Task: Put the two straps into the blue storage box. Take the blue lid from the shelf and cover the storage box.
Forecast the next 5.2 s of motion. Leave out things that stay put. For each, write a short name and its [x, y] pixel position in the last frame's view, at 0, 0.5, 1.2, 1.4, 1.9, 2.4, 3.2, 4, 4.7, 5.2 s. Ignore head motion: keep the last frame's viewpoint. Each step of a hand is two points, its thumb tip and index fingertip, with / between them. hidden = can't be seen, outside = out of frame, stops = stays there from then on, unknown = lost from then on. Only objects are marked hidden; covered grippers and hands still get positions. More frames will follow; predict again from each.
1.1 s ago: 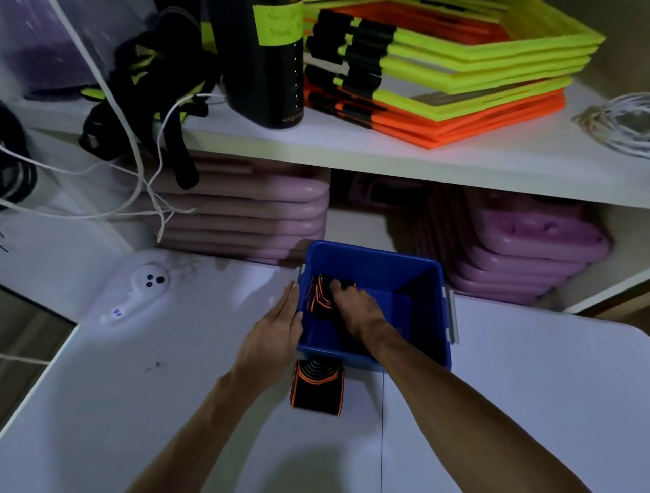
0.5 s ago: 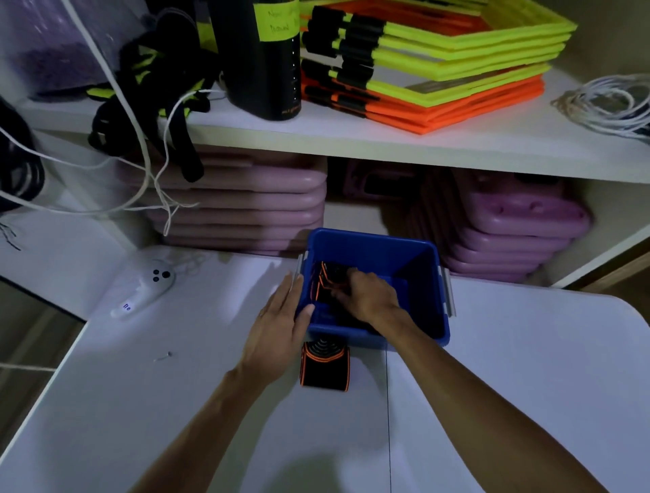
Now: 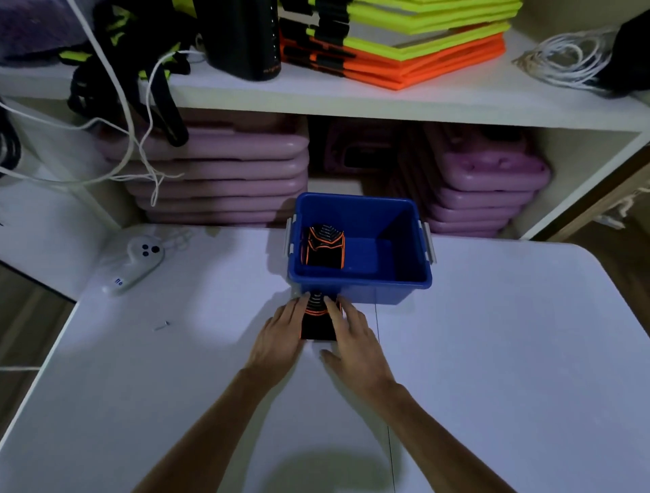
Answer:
black and orange strap: [318, 317] [330, 328] [363, 239] [357, 240] [363, 230] [401, 239] hidden hidden hidden hidden
blue lid with black handle: hidden hidden hidden hidden hidden hidden hidden hidden [395, 174] [356, 244]
left hand: [303, 331]/[306, 294] [311, 331]/[308, 295] [317, 240]/[303, 213] [318, 241]/[303, 215] [327, 232]/[308, 207] outside unknown
right hand: [323, 347]/[329, 297] [333, 348]/[341, 305] [374, 254]/[371, 229] [375, 252]/[361, 228] [354, 245]/[366, 206] outside unknown

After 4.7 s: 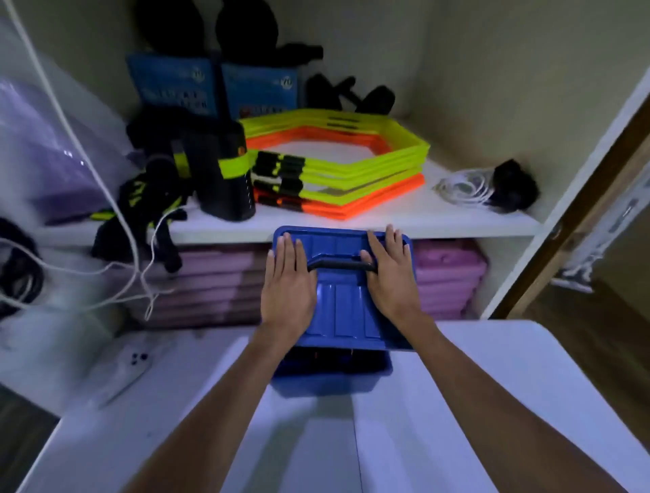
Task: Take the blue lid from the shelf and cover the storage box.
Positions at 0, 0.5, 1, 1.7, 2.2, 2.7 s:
blue lid with black handle: [341, 288] [325, 340] [325, 335] [323, 339] [326, 339] [329, 340]
left hand: [312, 265]/[293, 234] [299, 323]/[284, 311] [307, 312]/[287, 298] [297, 313]/[270, 300] [302, 320]/[282, 298] [305, 325]/[290, 300]
right hand: [368, 251]/[373, 228] [345, 315]/[347, 294] [330, 315]/[338, 285] [329, 318]/[334, 295] [344, 315]/[356, 291] [355, 320]/[378, 307]

